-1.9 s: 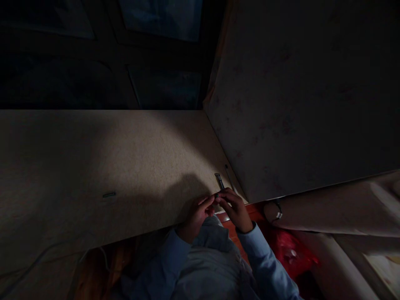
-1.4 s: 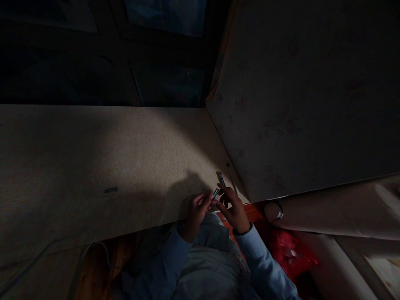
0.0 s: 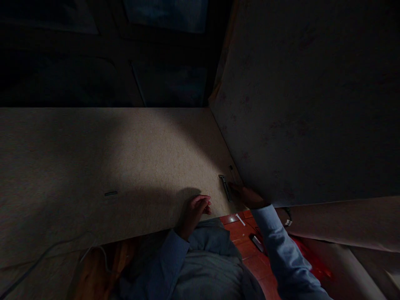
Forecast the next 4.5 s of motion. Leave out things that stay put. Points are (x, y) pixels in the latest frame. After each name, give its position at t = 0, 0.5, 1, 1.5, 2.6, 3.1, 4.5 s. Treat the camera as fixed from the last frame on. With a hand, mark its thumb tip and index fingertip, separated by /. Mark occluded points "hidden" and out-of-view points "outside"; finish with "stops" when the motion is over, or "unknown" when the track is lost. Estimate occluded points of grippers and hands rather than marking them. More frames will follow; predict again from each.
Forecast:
dark razor cartridge: (111, 193) (111, 193) (111, 193) (111, 193) (181, 189) (185, 193) (221, 187)
clear plastic cartridge case: (111, 198) (111, 198) (111, 198) (111, 198) (177, 200) (183, 204) hidden
left hand: (209, 199)/(209, 199) (207, 199)/(207, 200) (147, 202)/(151, 200) (118, 201)/(102, 200) (183, 202)/(176, 194) (189, 205)/(184, 199) unknown
right hand: (233, 191)/(226, 184) (229, 203)/(224, 198) (197, 206)/(195, 203) (196, 204)/(195, 201) (187, 193)/(185, 188) (190, 195)/(187, 191) (222, 190)/(223, 186)

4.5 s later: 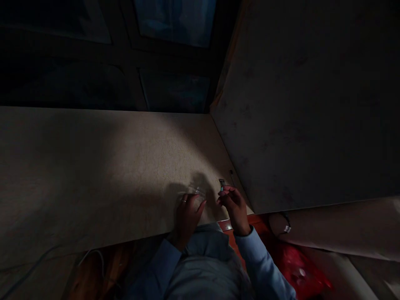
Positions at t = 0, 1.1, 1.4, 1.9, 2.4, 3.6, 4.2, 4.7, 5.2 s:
metal razor handle: (223, 186) (223, 186) (223, 186) (223, 186) (228, 188) (196, 235) (184, 281) (187, 281) (182, 281)
dark razor cartridge: (221, 190) (240, 203) (240, 203) (242, 205) (241, 204) (222, 218) (203, 254) (208, 249) (203, 257)
clear plastic cartridge case: hidden (209, 186) (207, 183) hidden hidden (219, 196) stops
right hand: (223, 193)/(224, 190) (241, 204)/(238, 200) (241, 206)/(239, 202) (241, 208)/(238, 204) (240, 208)/(237, 204) (223, 223)/(224, 207) (207, 255)/(204, 247) (206, 258)/(207, 248) (205, 276)/(210, 245)

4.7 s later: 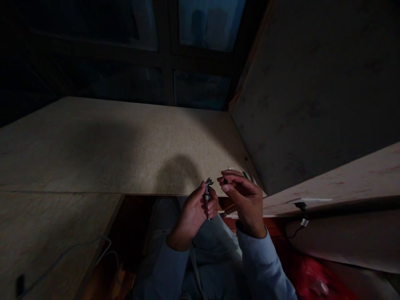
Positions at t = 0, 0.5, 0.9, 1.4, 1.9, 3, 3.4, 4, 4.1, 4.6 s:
metal razor handle: (208, 198) (204, 196) (214, 194) (214, 195) (213, 196) (214, 195) (215, 197) (216, 197) stops
dark razor cartridge: (225, 182) (221, 185) (224, 194) (222, 190) (217, 191) (219, 191) (219, 194) (220, 193) (221, 194) (225, 192)
left hand: (205, 185)/(215, 198) (202, 191)/(208, 207) (211, 193)/(210, 210) (210, 195)/(211, 209) (209, 197)/(208, 210) (212, 196)/(205, 213) (214, 198)/(206, 214) (215, 196)/(209, 212) (216, 197)/(210, 211) (219, 199)/(220, 206)
right hand: (223, 188)/(225, 179) (222, 199)/(229, 168) (225, 209)/(233, 172) (225, 203)/(228, 172) (223, 202)/(223, 173) (221, 202)/(223, 173) (222, 204)/(222, 175) (223, 203)/(221, 178) (223, 204)/(222, 178) (228, 203)/(230, 173)

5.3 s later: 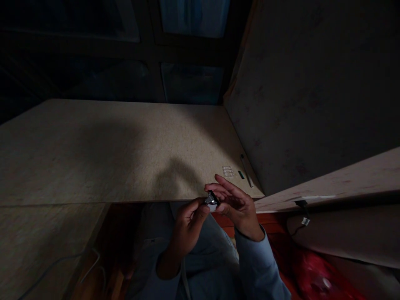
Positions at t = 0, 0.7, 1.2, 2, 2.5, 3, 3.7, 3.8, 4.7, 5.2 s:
metal razor handle: (209, 203) (218, 185) (217, 177) stops
razor cartridge with green strip: (241, 174) (241, 173) (241, 172) (242, 172) (234, 167) (234, 170) (233, 172) (232, 174) (231, 171) (229, 171)
dark razor cartridge: (214, 197) (223, 178) (217, 165) stops
left hand: (209, 205)/(211, 211) (220, 186)/(218, 189) (218, 168)/(215, 173) (219, 166)/(214, 170) (216, 165)/(213, 171) (213, 166)/(212, 171) stops
right hand: (216, 209)/(219, 177) (240, 180)/(240, 168) (244, 176)/(238, 174) (246, 175)/(241, 175) (233, 171)/(234, 166) (229, 171)/(235, 171) (229, 175)/(234, 172) (229, 175)/(233, 173) (227, 173)/(231, 175) (228, 176)/(229, 172)

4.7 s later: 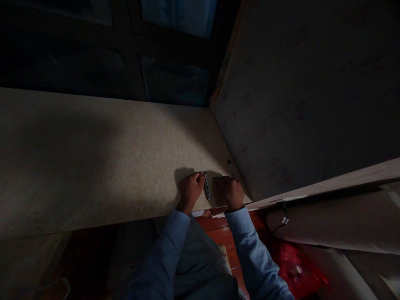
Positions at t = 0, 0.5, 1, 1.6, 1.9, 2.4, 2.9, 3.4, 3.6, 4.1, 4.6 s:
metal razor handle: (207, 186) (207, 186) (207, 187) (207, 183) (216, 180) stops
dark razor cartridge: (203, 172) (203, 172) (204, 172) (205, 172) (212, 170) stops
clear plastic cartridge case: (217, 181) (217, 181) (218, 180) (226, 181) stops
left hand: (202, 174)/(200, 180) (201, 174)/(200, 180) (208, 177)/(204, 181) (214, 187)/(207, 175) (221, 184)/(214, 173) (221, 180)/(214, 172) (151, 187)/(155, 183) (128, 190)/(134, 184) stops
right hand: (216, 181)/(220, 183) (217, 184)/(218, 180) (216, 182)/(218, 176) (224, 185)/(226, 180) (232, 183)/(234, 177) (225, 195)/(222, 189) (183, 189)/(183, 197) (175, 189)/(180, 197) (175, 189)/(180, 197) (176, 189)/(181, 197) (179, 183)/(181, 192)

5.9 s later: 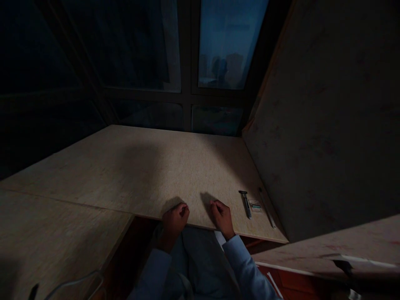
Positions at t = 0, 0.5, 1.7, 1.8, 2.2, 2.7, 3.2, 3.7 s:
white toothbrush with dark bristles: (266, 208) (266, 208) (268, 206) (265, 205) (199, 198) (166, 195) (141, 187) (141, 187)
left hand: (186, 209)/(187, 208) (184, 205)/(182, 213) (185, 205)/(183, 213) (185, 205)/(183, 213) (187, 206)/(185, 213) (166, 195)/(167, 200) (140, 188)/(140, 189) (141, 186)/(139, 187)
right hand: (211, 202)/(211, 212) (210, 204)/(210, 213) (270, 213)/(268, 215) (268, 211)/(265, 215) (206, 209)/(205, 203) (184, 216)/(184, 208) (204, 210)/(202, 210) (205, 211)/(203, 210)

